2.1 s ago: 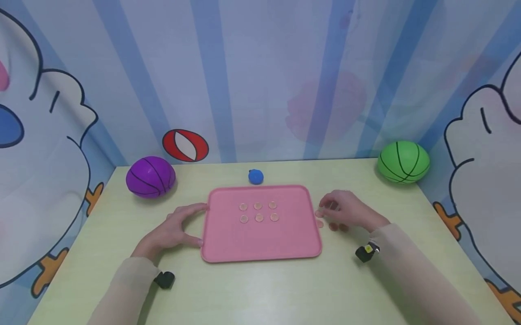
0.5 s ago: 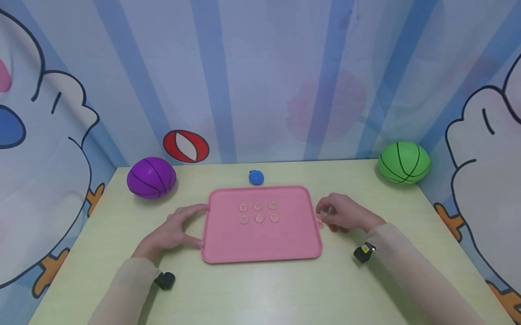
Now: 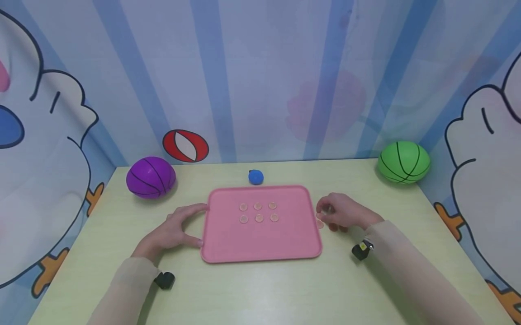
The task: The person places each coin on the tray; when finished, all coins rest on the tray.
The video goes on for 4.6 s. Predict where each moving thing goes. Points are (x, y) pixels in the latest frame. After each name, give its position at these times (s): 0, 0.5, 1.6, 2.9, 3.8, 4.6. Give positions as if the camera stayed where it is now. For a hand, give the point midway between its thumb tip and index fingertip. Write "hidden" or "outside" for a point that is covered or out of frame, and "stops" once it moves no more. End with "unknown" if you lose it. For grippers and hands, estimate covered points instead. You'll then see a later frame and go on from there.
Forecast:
copper coin: (320, 215) (319, 215) (319, 214) (323, 214) (316, 210) (275, 217)
right hand: (313, 213) (314, 213) (315, 213) (315, 210) (309, 206) (271, 213)

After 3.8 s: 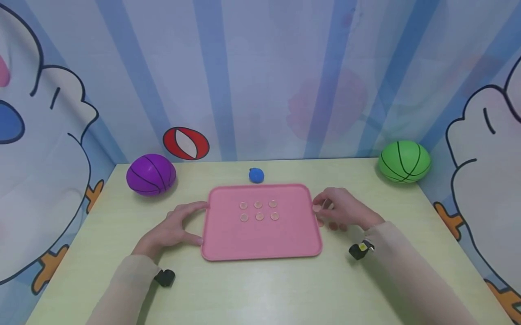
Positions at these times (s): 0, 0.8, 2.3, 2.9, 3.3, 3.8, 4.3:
copper coin: (317, 209) (275, 216) (247, 230) stops
right hand: (310, 205) (271, 212) (247, 224) (245, 225) (245, 225) (266, 214) (298, 206)

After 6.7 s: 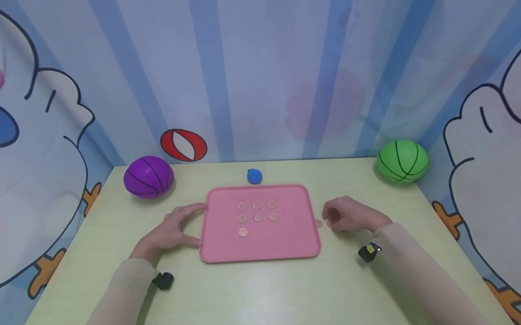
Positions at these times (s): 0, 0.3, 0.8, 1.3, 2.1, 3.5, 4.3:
copper coin: (330, 223) (329, 223) (328, 220) (330, 219) (332, 219) (315, 213) (286, 218)
right hand: (322, 218) (322, 217) (322, 215) (323, 217) (323, 215) (309, 210) (281, 216)

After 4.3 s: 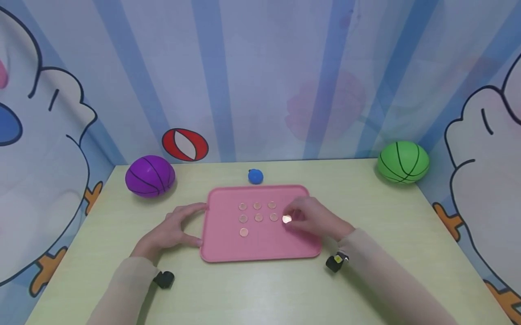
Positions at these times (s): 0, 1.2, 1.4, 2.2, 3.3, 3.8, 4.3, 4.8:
copper coin: (287, 218) (262, 230) stops
right hand: (281, 216) (259, 226) (259, 225) (258, 226) (303, 209) (312, 217) stops

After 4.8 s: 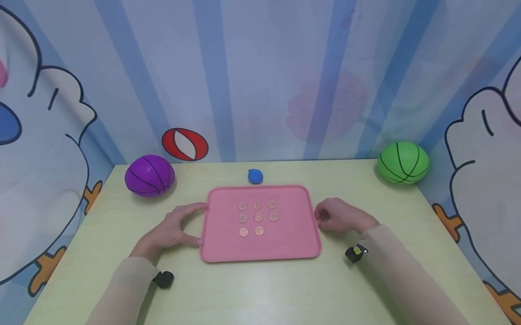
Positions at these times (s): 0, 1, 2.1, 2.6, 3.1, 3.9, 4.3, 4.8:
copper coin: (319, 223) (319, 222) (321, 221) (322, 221) (324, 220) (290, 222) (278, 225) (275, 231)
right hand: (313, 218) (314, 217) (314, 216) (314, 216) (316, 216) (285, 219) (274, 223) (271, 226)

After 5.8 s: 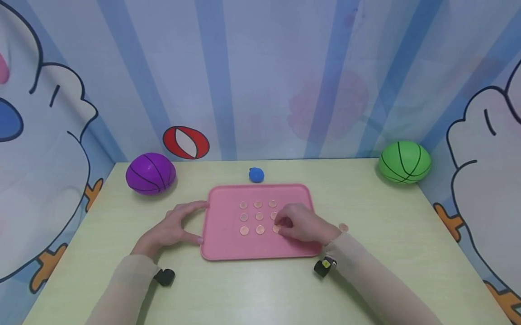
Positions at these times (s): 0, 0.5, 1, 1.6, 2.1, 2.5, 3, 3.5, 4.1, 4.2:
right hand: (274, 223) (282, 218) (310, 211) (331, 218) stops

